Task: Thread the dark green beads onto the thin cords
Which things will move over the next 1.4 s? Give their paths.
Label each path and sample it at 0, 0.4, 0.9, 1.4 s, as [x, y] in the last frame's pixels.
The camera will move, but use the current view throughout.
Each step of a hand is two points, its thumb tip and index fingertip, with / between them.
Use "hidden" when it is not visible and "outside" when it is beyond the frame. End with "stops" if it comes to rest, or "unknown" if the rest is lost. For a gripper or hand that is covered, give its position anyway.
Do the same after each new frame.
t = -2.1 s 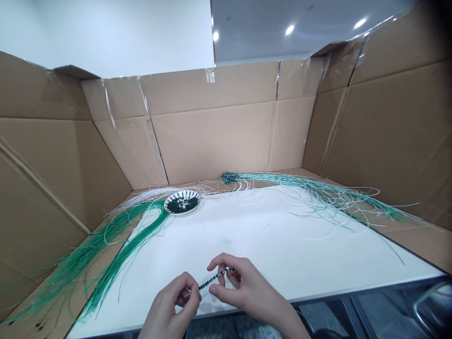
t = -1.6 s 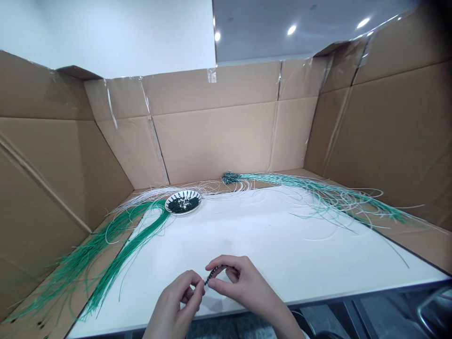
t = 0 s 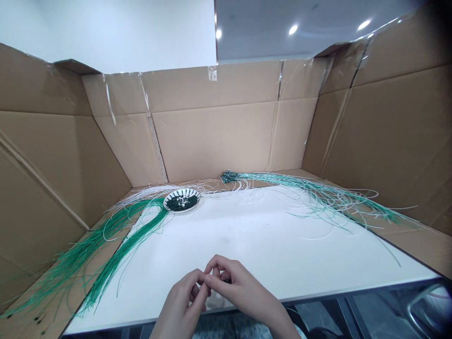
thin cord strung with dark green beads: [220, 274] [226, 275] [230, 254] [224, 264]
left hand: [209, 280]/[211, 296] [205, 273]/[205, 290] [193, 212]/[189, 208] [190, 204]/[187, 201]
right hand: [200, 277]/[203, 283] [205, 274]/[211, 282] [220, 254]/[223, 258] [218, 269]/[221, 268]

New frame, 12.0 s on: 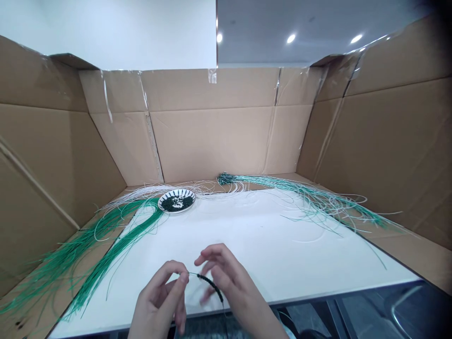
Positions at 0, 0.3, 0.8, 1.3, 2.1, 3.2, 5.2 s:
thin cord strung with dark green beads: [212, 284] [195, 270] [199, 273] [200, 276] [204, 278] [225, 287] hidden
left hand: [191, 268]/[187, 279] [174, 255]/[171, 263] [162, 266]/[166, 283] unknown
right hand: [211, 264]/[201, 260] [204, 278]/[206, 272] [221, 267]/[224, 279] [222, 267]/[227, 279] [223, 270]/[228, 282] [223, 269]/[230, 274] unknown

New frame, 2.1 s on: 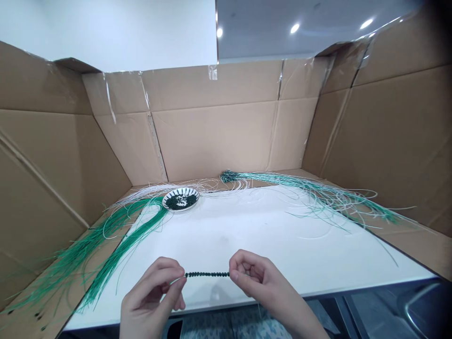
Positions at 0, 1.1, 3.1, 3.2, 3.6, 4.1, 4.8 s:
thin cord strung with dark green beads: [208, 274] [229, 283] hidden [233, 208] hidden hidden hidden
left hand: [191, 275]/[185, 279] [230, 297]/[229, 288] unknown

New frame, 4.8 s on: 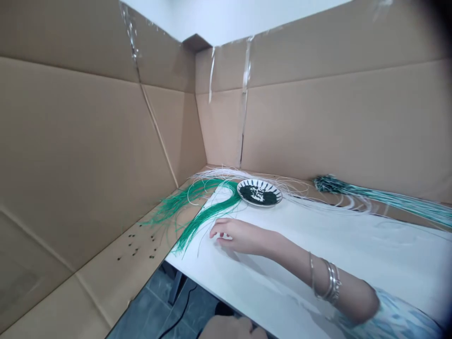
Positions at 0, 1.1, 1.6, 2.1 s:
thin bare green cord: [203, 236] hidden [331, 209] [321, 211]

